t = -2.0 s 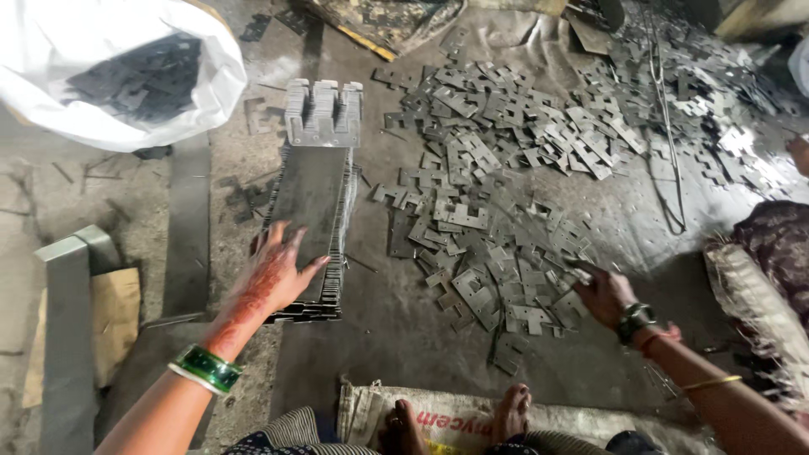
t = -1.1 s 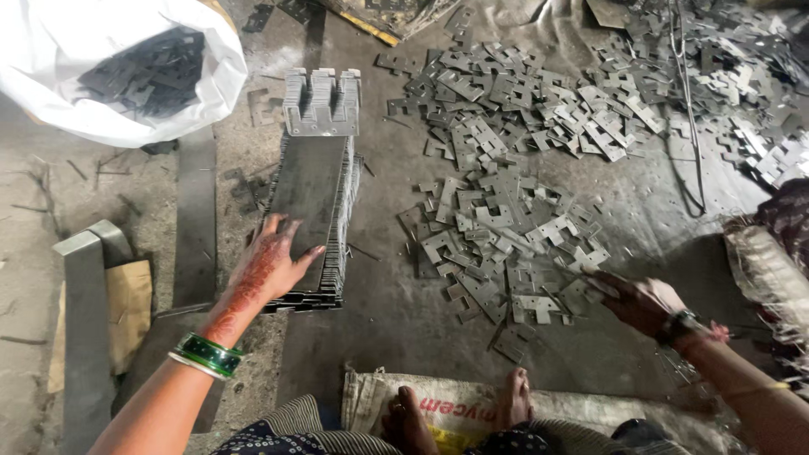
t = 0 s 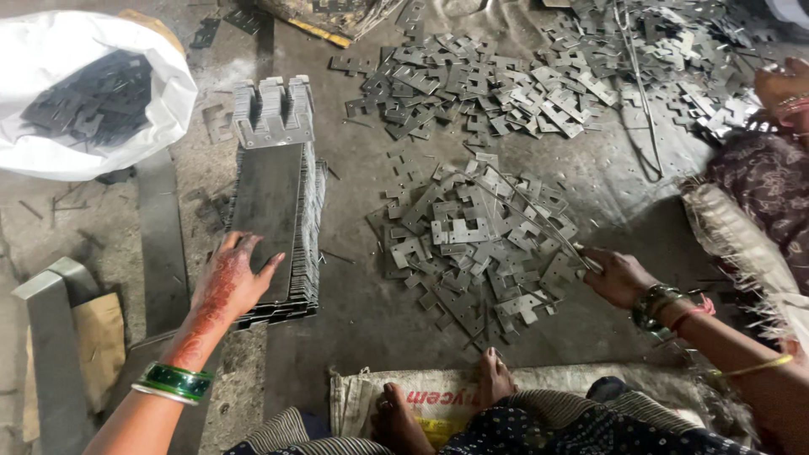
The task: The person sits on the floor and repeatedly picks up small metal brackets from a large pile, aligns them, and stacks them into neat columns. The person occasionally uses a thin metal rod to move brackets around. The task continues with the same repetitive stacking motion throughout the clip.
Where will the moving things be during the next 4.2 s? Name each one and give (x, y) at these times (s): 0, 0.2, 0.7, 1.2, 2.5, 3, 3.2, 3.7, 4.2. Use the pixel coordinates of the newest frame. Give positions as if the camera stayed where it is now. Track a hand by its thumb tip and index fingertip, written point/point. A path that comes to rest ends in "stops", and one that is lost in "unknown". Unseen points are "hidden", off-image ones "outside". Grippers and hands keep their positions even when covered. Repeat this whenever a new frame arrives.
thin looped metal rod: (538, 217) (572, 203) (584, 213) stops
thick stack of E-shaped metal brackets: hidden hidden hidden (405, 264) (414, 256) (408, 255) (411, 256) (417, 269) (425, 267)
left hand: (280, 258)/(257, 239) (276, 254)/(257, 232) (394, 222)/(384, 194) (397, 241)/(405, 246) (408, 274)/(402, 256) (408, 256)/(414, 243) (416, 253)/(417, 247) (396, 231)/(432, 245) (403, 236)/(414, 246)
right hand: (580, 275)/(577, 247) (589, 251)/(595, 225) (534, 247)/(533, 231) (473, 243)/(466, 230) (476, 222)/(484, 205) (482, 214)/(479, 200) (473, 226)/(474, 215) (445, 266)/(433, 263) (480, 215)/(478, 207)

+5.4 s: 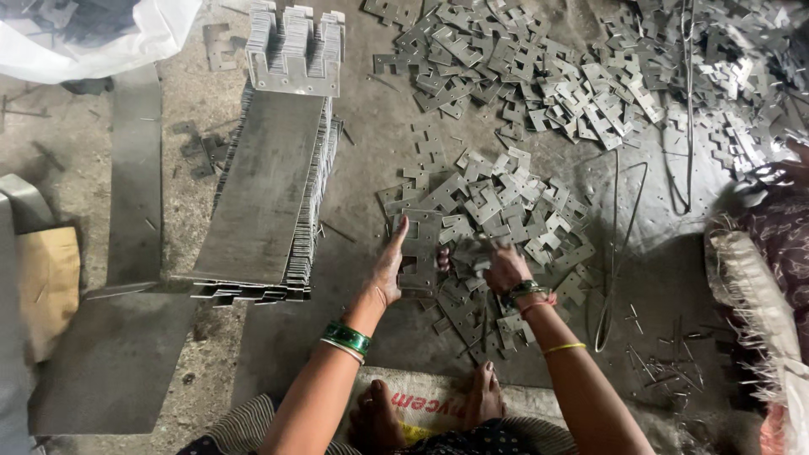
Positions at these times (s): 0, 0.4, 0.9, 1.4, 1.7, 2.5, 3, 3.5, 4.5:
thick stack of E-shaped metal brackets: (418, 252) (419, 252) (416, 251) (415, 255) (423, 259) (445, 267) (443, 270) (443, 274) (437, 274)
left hand: (404, 215)/(439, 233) (388, 215)/(427, 227) (400, 221)/(417, 223) (389, 218)/(418, 231) (400, 222)/(404, 225) (438, 241)/(440, 238) (437, 243)/(444, 239) (429, 242)/(430, 236) (420, 238)/(420, 234)
right hand: (482, 271)/(484, 245) (468, 252)/(471, 228) (476, 248)/(478, 229) (471, 249)/(479, 239) (497, 262)/(520, 266) (541, 309)/(517, 298) (544, 281)/(554, 271) (481, 279)/(497, 263) (508, 290)/(508, 265)

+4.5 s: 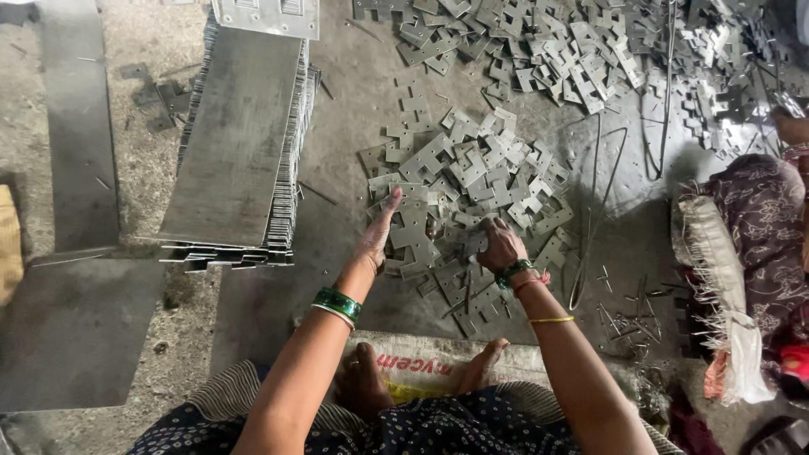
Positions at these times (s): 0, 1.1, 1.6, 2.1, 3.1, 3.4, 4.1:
left hand: (396, 198)/(393, 195) (412, 210)/(420, 208) (412, 214)/(422, 207) (406, 202)/(404, 198) (393, 205)/(402, 196) (398, 215)/(409, 209) (391, 210)/(399, 205)
right hand: (479, 251)/(480, 227) (457, 274)/(474, 253) (467, 225)/(488, 209) (455, 227)/(462, 208) (481, 230)/(492, 213) (508, 241)/(517, 232) (531, 242)/(530, 224)

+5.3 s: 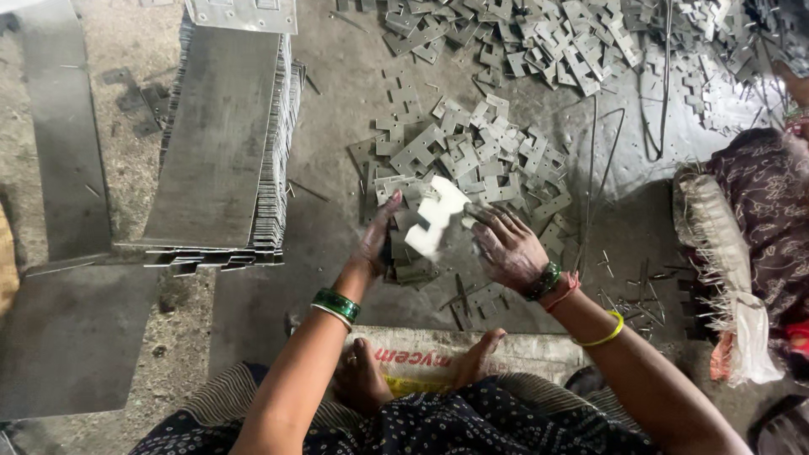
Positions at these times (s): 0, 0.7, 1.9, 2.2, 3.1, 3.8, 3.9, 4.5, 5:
thick stack of E-shaped metal brackets: (410, 243) (407, 242) (409, 239) (402, 232) (395, 223) (385, 232) (404, 245) (373, 259) (361, 266)
left hand: (393, 204)/(408, 200) (403, 206)/(405, 205) (394, 205)/(404, 198) (382, 193)/(406, 206) (379, 187)/(402, 192) (398, 250)/(394, 207) (392, 270)/(393, 233) (374, 237)/(350, 241) (355, 224)/(341, 216)
right hand: (483, 248)/(478, 231) (505, 244)/(505, 230) (560, 234)/(570, 232) (489, 207)/(486, 192) (556, 251)/(568, 244) (413, 250)/(453, 202) (408, 268)/(438, 216) (396, 278)/(405, 231) (382, 275)/(387, 238)

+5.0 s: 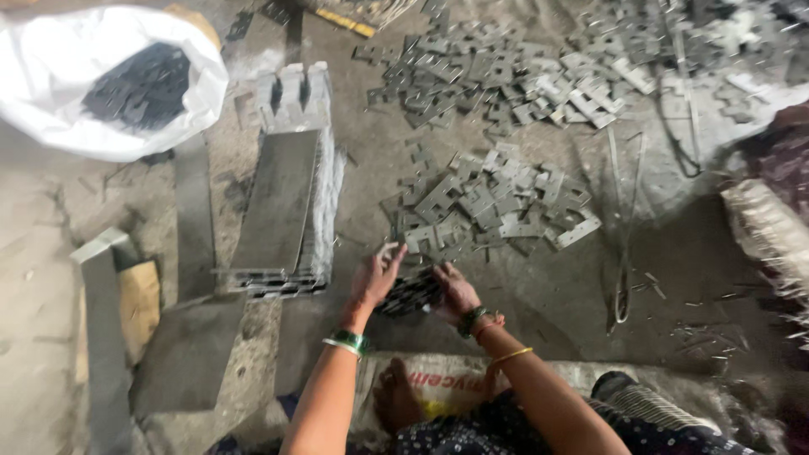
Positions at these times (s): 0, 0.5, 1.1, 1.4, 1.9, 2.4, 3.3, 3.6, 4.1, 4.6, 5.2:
thick stack of E-shaped metal brackets: (410, 292) (424, 285) (416, 283) (416, 285) (409, 305) (432, 241) (289, 77) (286, 73) (275, 83) (275, 83) (289, 95)
left hand: (399, 255)/(392, 252) (386, 261)/(386, 252) (371, 249)/(384, 252) (383, 252)/(398, 250) (429, 278)/(422, 243) (316, 268)/(284, 253) (325, 272)/(291, 257) (325, 270)/(289, 258) (243, 145)/(256, 151) (192, 69)/(227, 83) (239, 53)/(260, 67)
right hand: (429, 299)/(429, 266) (445, 283)/(449, 258) (432, 300)/(440, 259) (430, 302)/(440, 255) (431, 318)/(425, 285) (425, 237)/(424, 238) (298, 142)/(289, 88) (301, 140)/(292, 75) (339, 140)/(372, 99) (348, 112)/(378, 92) (318, 93)/(351, 85)

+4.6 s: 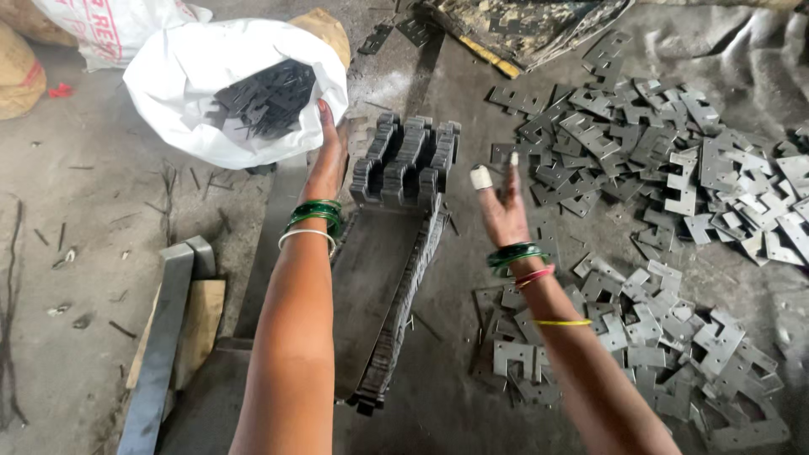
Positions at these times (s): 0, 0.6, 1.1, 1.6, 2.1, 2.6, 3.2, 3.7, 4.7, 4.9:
small stack of E-shaped metal brackets: hidden hidden hidden hidden hidden hidden (527, 398) (553, 364) (552, 384) (539, 387)
left hand: (317, 109)/(348, 118) (371, 102)/(387, 108) (290, 82)/(316, 70) (585, 211)/(586, 209) (562, 358)/(553, 328) (534, 352)/(538, 331) (545, 421)/(550, 399) (545, 348)/(545, 335) (571, 373)/(543, 332) (552, 373)/(543, 337)
right hand: (478, 183)/(517, 157) (446, 152)/(484, 141) (440, 258)/(473, 212) (654, 385)/(668, 358) (609, 402)/(621, 375) (622, 319)/(610, 277) (639, 403)/(619, 364) (640, 386)/(634, 356) (631, 405)/(671, 387) (635, 400)/(665, 390)

